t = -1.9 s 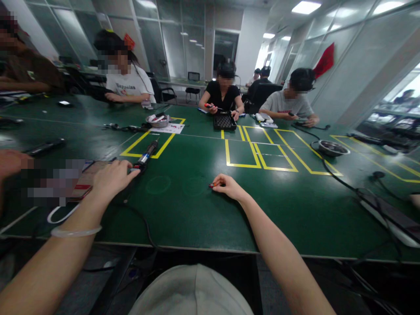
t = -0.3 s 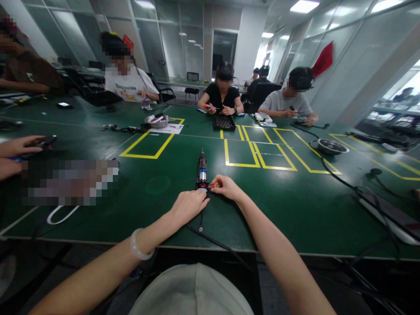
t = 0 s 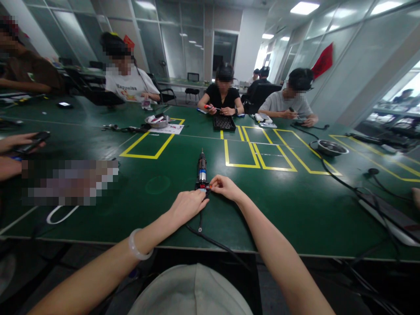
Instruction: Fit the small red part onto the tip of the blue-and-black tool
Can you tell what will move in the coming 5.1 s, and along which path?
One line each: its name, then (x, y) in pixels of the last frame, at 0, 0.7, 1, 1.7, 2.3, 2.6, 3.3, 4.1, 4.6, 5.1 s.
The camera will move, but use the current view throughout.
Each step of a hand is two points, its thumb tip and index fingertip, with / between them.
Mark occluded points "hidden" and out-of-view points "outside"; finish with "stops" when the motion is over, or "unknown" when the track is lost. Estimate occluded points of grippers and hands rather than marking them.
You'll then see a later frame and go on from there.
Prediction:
blue-and-black electric screwdriver: (202, 177) (201, 173) (200, 173) (148, 159) (145, 159) (145, 157) (144, 159) (144, 159) (144, 159) (158, 162)
left hand: (207, 200)/(203, 200) (212, 190)/(208, 176) (207, 190)/(207, 179) (152, 172)/(152, 162) (145, 172)/(138, 167) (154, 164)/(149, 163) (211, 181)/(217, 179) (198, 172)/(202, 165) (137, 177)/(124, 179) (169, 176)/(163, 178)
right hand: (209, 190)/(211, 187) (212, 189)/(208, 188) (213, 187)/(208, 187) (213, 185)/(210, 185) (213, 185)/(209, 185) (213, 185)/(209, 185) (214, 176)/(214, 186) (212, 185)/(214, 182) stops

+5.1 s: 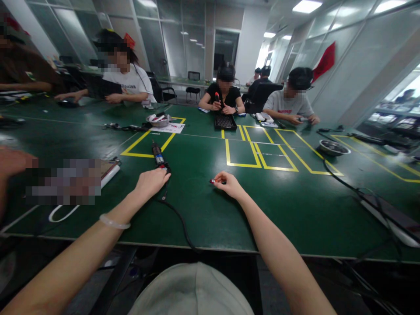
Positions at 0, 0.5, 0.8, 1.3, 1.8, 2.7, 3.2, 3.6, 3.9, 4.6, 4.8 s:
blue-and-black electric screwdriver: (159, 161) (198, 172) (206, 178) (206, 174) (205, 175) (157, 160) (146, 155) stops
small red part: (213, 181) (213, 183) (211, 189) (210, 189) (209, 189) hidden hidden hidden (196, 175) (209, 183) (209, 184)
left hand: (170, 175)/(165, 177) (204, 196)/(200, 197) (209, 203)/(205, 204) (208, 188)/(208, 177) (215, 194)/(212, 181) (158, 172)/(160, 164) (147, 167)/(145, 158) (147, 161)/(141, 160) (196, 175)/(197, 175) (210, 187)/(213, 183) (210, 187)/(212, 185)
right hand: (213, 184)/(215, 181) (214, 186)/(216, 183) (212, 193)/(215, 189) (211, 193)/(213, 189) (211, 190)/(213, 189) (214, 183)/(213, 184) (214, 182)/(213, 184) (214, 183)/(213, 184) (213, 182)/(213, 184) (212, 183)/(213, 186) (211, 186)/(213, 186)

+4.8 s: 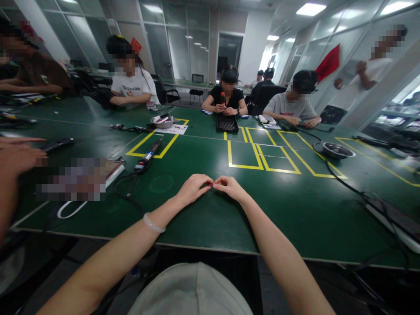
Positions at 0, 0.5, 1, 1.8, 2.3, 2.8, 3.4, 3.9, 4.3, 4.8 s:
blue-and-black electric screwdriver: (149, 155) (149, 155) (154, 157) (205, 177) (207, 178) (207, 178) (205, 175) (169, 163) (146, 157) (146, 157)
left hand: (213, 187)/(214, 185) (169, 171)/(167, 165) (155, 171)/(148, 174) (210, 203)/(204, 205) (211, 205)/(205, 207) (211, 199)/(203, 204) (212, 193)/(211, 180) (172, 177)/(173, 166) (150, 166)/(149, 157) (148, 163)/(140, 163)

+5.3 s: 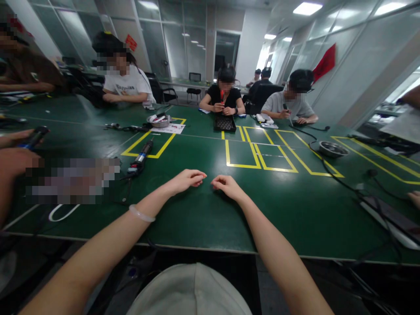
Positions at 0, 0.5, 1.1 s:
small red part: (203, 178) (212, 181) (210, 183)
left hand: (206, 177)/(207, 177) (211, 184)/(215, 180) (158, 169)/(153, 161)

